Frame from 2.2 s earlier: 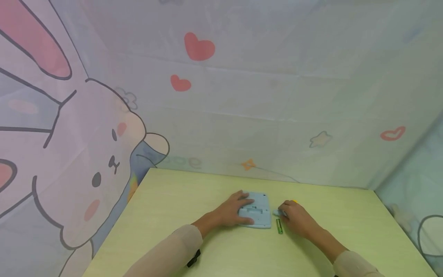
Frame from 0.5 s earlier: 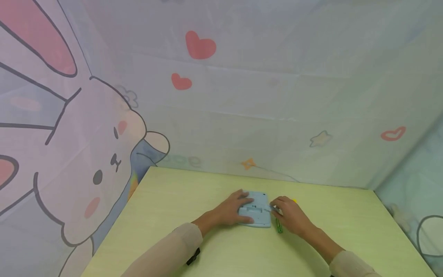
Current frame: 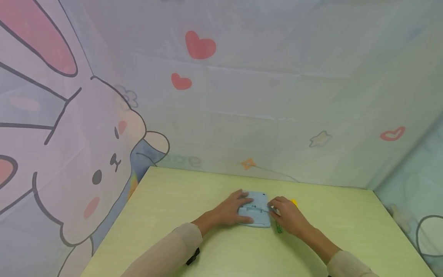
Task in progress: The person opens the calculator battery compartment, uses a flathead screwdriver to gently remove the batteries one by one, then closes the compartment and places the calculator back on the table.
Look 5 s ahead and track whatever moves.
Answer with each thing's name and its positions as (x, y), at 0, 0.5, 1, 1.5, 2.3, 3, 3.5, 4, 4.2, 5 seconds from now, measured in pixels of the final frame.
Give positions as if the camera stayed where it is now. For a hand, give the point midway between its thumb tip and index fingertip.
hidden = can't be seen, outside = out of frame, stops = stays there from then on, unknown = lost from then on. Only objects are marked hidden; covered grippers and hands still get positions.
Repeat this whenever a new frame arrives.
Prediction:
light blue battery cover: (265, 208) (262, 207) (260, 207) (259, 206) (253, 206) stops
right hand: (264, 206) (262, 206) (260, 205) (258, 206) (253, 205) stops

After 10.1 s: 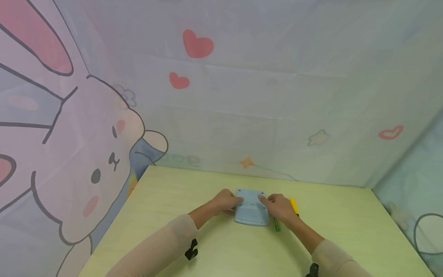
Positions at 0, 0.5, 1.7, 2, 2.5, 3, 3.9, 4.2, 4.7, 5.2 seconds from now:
light blue calculator: (252, 208) (251, 208) (250, 201) (251, 199) (252, 194) (253, 188) (254, 186) (253, 186) (253, 187) (253, 190)
left hand: (238, 199) (237, 199) (235, 191) (235, 189) (236, 185) (235, 183) (234, 179) stops
right hand: (259, 196) (261, 201) (260, 197) (261, 196) (262, 192) (263, 189) stops

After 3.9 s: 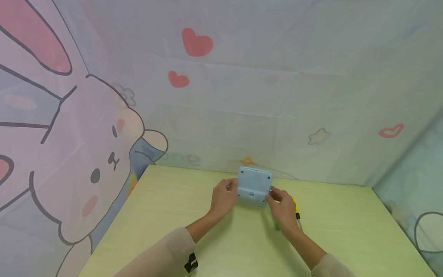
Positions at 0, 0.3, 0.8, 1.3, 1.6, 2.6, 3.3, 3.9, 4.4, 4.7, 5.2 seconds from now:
light blue calculator: (254, 185) (253, 185) (253, 186) (253, 189) (253, 189) (252, 191) (252, 190) (252, 192) (252, 194) (251, 196) (250, 199)
left hand: (234, 178) (233, 177) (233, 177) (233, 178) (233, 179) (234, 182) (232, 186) (233, 187) (233, 190) stops
right hand: (265, 188) (265, 188) (265, 189) (266, 188) (266, 187) (266, 188) (264, 190) (263, 194) (263, 197) (263, 198) (262, 200)

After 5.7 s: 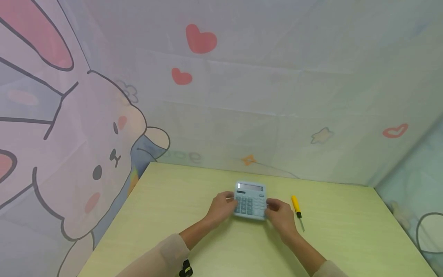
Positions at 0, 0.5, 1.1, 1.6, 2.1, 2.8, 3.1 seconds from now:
left hand: (233, 194) (233, 196) (233, 196) (233, 196) (233, 197) (239, 202) unknown

